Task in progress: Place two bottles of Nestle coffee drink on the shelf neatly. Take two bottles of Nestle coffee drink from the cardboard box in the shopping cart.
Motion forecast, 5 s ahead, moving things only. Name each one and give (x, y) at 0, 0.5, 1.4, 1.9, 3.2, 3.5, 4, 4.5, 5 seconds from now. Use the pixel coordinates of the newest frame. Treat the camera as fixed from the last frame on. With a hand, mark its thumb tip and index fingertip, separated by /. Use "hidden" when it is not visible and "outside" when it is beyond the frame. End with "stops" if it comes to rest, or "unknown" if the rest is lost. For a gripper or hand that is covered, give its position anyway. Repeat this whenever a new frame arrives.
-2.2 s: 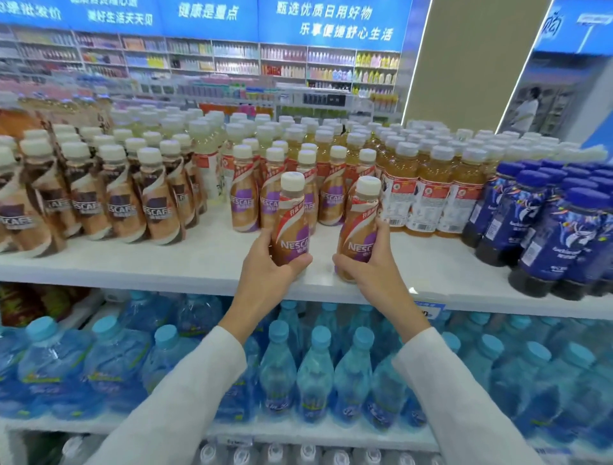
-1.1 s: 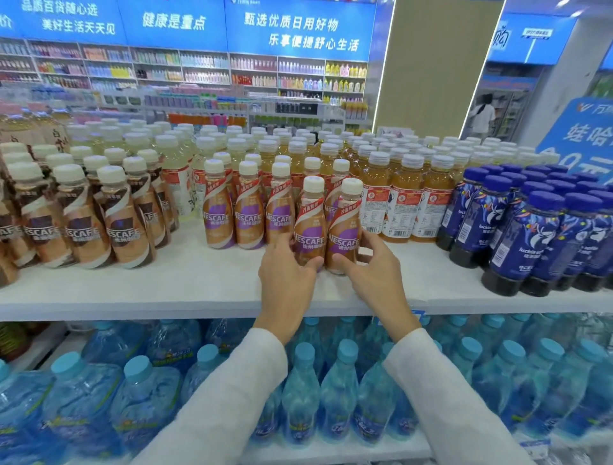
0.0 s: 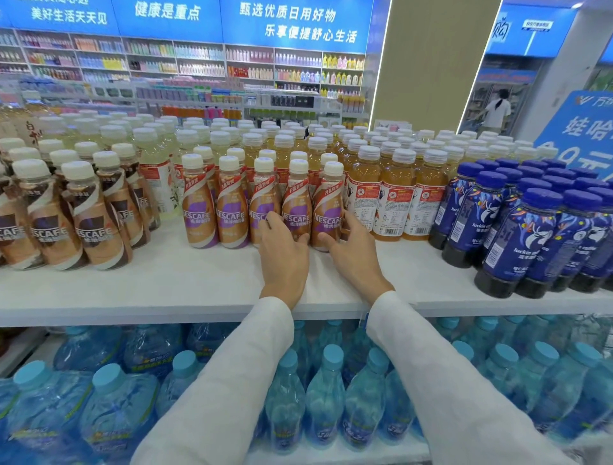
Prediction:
left hand: (306, 233)/(279, 215) (303, 240)/(276, 225) outside unknown
right hand: (318, 232)/(334, 208) (324, 248)/(339, 222) unknown

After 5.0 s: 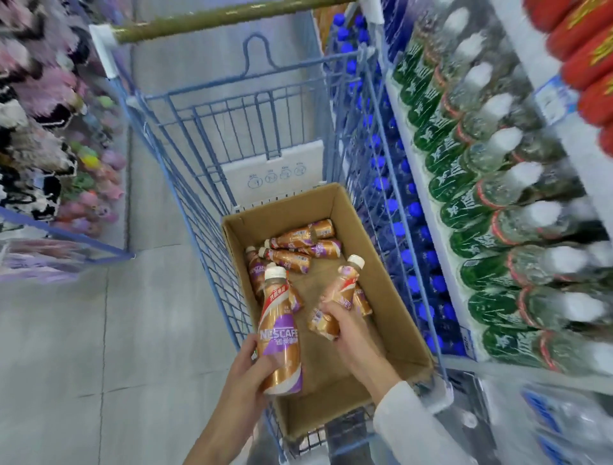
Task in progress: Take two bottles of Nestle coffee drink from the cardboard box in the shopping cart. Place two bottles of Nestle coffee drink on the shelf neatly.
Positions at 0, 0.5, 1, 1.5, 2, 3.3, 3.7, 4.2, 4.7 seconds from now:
Nescafe bottle with purple label: (279, 333) outside hidden hidden hidden hidden hidden hidden hidden
Nescafe bottle with purple label: (337, 298) outside hidden hidden hidden hidden hidden hidden hidden
left hand: (292, 365)/(283, 335) outside unknown
right hand: (319, 307)/(325, 300) outside unknown

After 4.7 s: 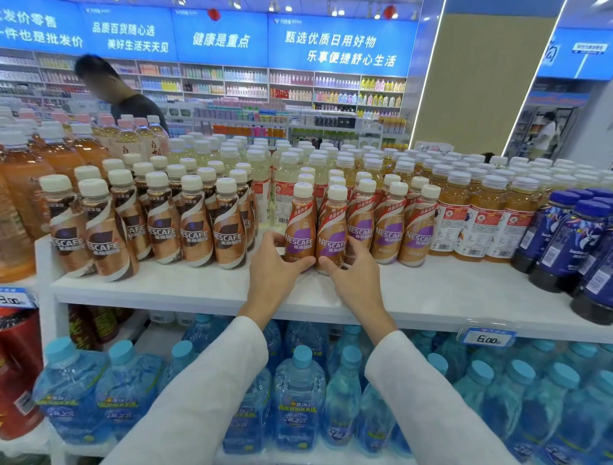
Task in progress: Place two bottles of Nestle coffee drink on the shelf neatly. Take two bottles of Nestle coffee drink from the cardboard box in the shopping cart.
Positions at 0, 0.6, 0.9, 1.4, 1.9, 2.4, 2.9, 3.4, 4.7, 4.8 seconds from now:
left hand: (315, 256)/(287, 238) (314, 272)/(279, 246) (255, 339)/(241, 322) outside outside outside outside outside outside outside
right hand: (322, 255)/(342, 235) (327, 270)/(343, 249) (305, 343)/(312, 311) outside outside outside outside outside outside outside

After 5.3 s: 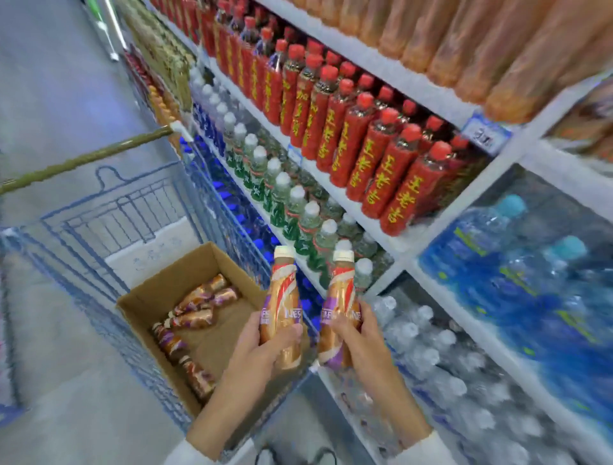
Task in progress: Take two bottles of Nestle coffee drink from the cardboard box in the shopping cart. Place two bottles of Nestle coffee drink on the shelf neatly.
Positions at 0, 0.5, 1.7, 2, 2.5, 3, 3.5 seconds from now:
Nescafe bottle with purple label: (283, 309) (603, 397) outside outside outside outside outside
Nescafe bottle with purple label: (338, 311) outside outside outside outside outside outside
left hand: (307, 331)/(296, 313) outside outside outside outside outside outside
right hand: (338, 321)/(344, 297) outside outside outside outside outside outside

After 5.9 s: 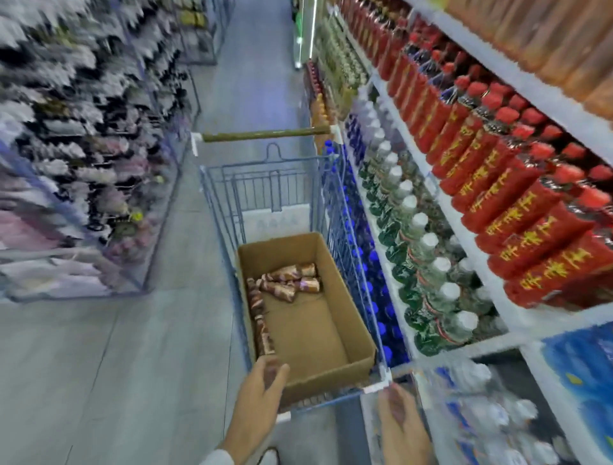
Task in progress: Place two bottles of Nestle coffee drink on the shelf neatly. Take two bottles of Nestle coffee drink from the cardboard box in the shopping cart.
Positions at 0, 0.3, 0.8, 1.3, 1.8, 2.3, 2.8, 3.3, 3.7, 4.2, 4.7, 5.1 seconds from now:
Nescafe bottle with purple label: (263, 337) (263, 337) (265, 320) (268, 331) (268, 318) (251, 315) (250, 317) (263, 290) (280, 273) (457, 374) hidden hidden
Nescafe bottle with purple label: (278, 290) (278, 290) (278, 290) (278, 290) (278, 290) (272, 288) (277, 300) (292, 275) (321, 264) (515, 406) hidden hidden
left hand: (285, 367)/(285, 366) (280, 346)/(278, 345) (273, 324)/(260, 334) (281, 335)/(261, 340) (280, 316)/(265, 318) (263, 310)/(246, 318) (262, 312)/(244, 318) (281, 291)/(264, 293) (299, 289)/(285, 274) (473, 422)/(456, 366) unknown
right hand: (378, 396)/(384, 381) (348, 347)/(351, 341) (338, 312)/(339, 309) (321, 340)/(322, 333) (306, 294)/(308, 293) (277, 290)/(280, 280) (273, 297)/(281, 300) (293, 272)/(294, 277) (320, 274)/(322, 263) (517, 444)/(510, 400) unknown

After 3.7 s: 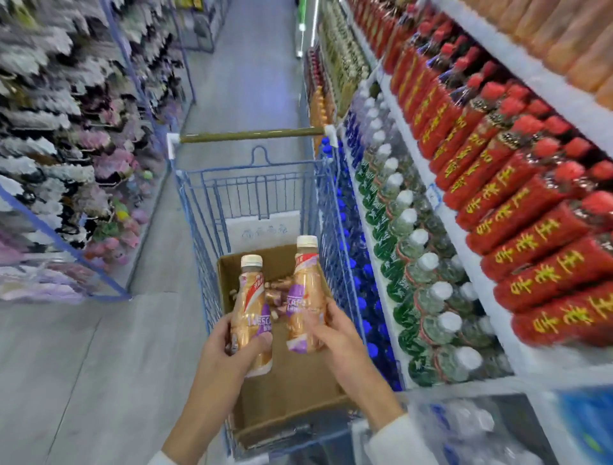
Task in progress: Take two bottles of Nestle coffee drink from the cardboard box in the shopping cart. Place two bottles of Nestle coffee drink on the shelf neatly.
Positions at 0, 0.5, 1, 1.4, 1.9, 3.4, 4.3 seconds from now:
Nescafe bottle with purple label: (251, 316) outside hidden hidden hidden hidden hidden
Nescafe bottle with purple label: (306, 295) outside hidden hidden hidden hidden hidden
left hand: (272, 339)/(259, 314) outside unknown
right hand: (300, 316)/(305, 297) outside unknown

